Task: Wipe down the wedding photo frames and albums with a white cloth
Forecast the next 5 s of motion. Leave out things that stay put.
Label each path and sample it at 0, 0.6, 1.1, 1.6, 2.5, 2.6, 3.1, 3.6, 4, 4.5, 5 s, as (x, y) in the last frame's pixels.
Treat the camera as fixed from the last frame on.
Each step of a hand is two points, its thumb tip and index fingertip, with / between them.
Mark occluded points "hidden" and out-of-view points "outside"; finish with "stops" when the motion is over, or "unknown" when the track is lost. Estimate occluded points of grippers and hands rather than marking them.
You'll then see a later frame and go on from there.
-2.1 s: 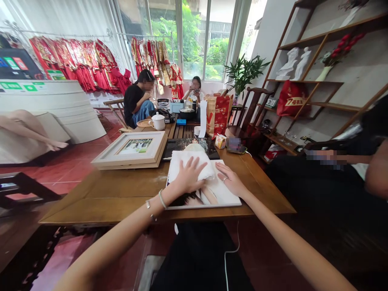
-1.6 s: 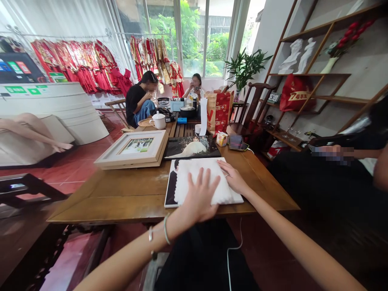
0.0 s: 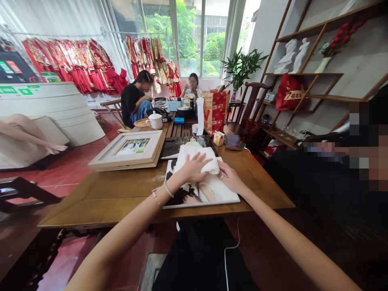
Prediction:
white cloth: (197, 160) (201, 158) (199, 189) (181, 172) (175, 198) (175, 187) (177, 157) (176, 185) (179, 191) (180, 158) (188, 190)
left hand: (207, 172)/(212, 159) (211, 167)/(215, 157) (213, 222)/(222, 190) (193, 187)/(200, 170) (192, 227)/(199, 195) (189, 210)/(198, 186) (188, 162)/(189, 154) (190, 207)/(196, 181) (194, 213)/(199, 184) (196, 167)/(195, 154) (201, 216)/(208, 185)

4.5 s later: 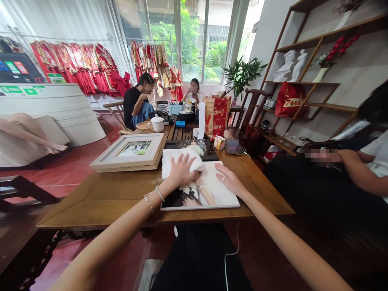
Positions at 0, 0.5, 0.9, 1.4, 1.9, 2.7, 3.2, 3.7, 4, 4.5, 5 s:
white cloth: (181, 161) (188, 192) (191, 176) (195, 172) (206, 206) (201, 171) (210, 207) (197, 161) (201, 158) (199, 182) (197, 184)
left hand: (196, 170)/(196, 157) (201, 219)/(209, 188) (204, 194)/(208, 174) (209, 191)/(212, 171) (227, 244)/(228, 202) (214, 188)/(216, 170) (232, 239)/(233, 203) (208, 173)/(211, 163) (213, 166)/(213, 158) (212, 207)/(218, 183) (210, 208)/(217, 184)

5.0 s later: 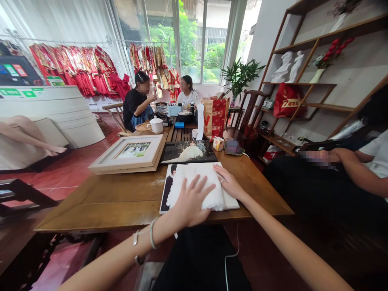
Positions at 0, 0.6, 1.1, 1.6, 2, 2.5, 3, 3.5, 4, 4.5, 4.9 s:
white cloth: (196, 186) (195, 167) (191, 207) (184, 163) (179, 195) (175, 176) (175, 162) (180, 196) (192, 169) (205, 190) (200, 186)
left hand: (209, 209)/(216, 186) (207, 183)/(212, 168) (200, 241)/(215, 205) (197, 175)/(200, 161) (189, 225)/(202, 193) (186, 193)/(195, 175) (186, 173)/(190, 160) (194, 225)/(202, 194) (206, 184)/(210, 168) (228, 215)/(224, 186) (215, 205)/(215, 182)

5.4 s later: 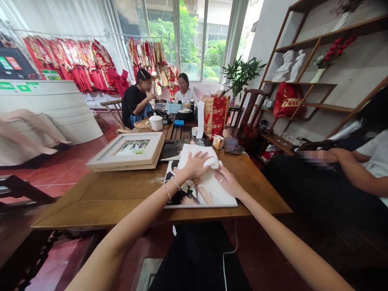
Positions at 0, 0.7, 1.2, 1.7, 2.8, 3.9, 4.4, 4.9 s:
white cloth: (198, 158) (187, 209) (170, 185) (134, 197) (122, 201) stops
wedding photo plaque with yellow stand: (198, 184) (198, 184) (198, 184) (198, 184) (190, 157) (206, 182) (204, 183) (201, 182)
left hand: (210, 167)/(213, 158) (194, 242)/(212, 208) (179, 205)/(191, 184) (141, 218)/(154, 195) (184, 175)/(186, 174) (188, 201)/(167, 185) (190, 206)/(171, 189) (188, 206)/(172, 189)

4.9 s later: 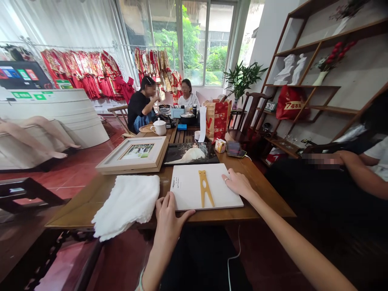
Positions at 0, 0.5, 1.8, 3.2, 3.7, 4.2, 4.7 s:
white cloth: (129, 202) (129, 202) (133, 198) (182, 172) (185, 185) (202, 179) (205, 171)
left hand: (191, 208)/(176, 192) (192, 209)/(175, 193) (132, 222)/(130, 202) (190, 187)/(199, 171) (194, 201)/(204, 181) (212, 200)/(219, 182) (219, 187)/(220, 171)
right hand: (224, 176)/(228, 177) (225, 176)/(229, 176) (222, 169)/(219, 164) (220, 173)/(215, 166) stops

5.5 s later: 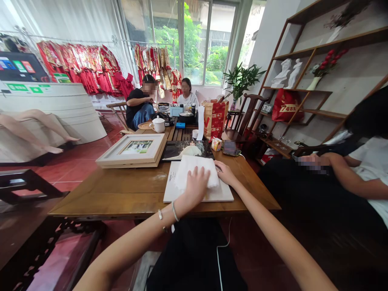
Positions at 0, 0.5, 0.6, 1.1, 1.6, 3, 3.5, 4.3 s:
white cloth: (196, 173) (187, 192) (188, 194) (181, 166) (181, 189) (182, 163) (185, 189) (187, 178)
left hand: (203, 185)/(211, 173) (184, 210)/(200, 192) (185, 217)/(199, 194) (184, 178)/(190, 166) (180, 214)/(192, 189) (185, 173)/(190, 162) (187, 208)/(196, 188) (193, 191)/(196, 179)

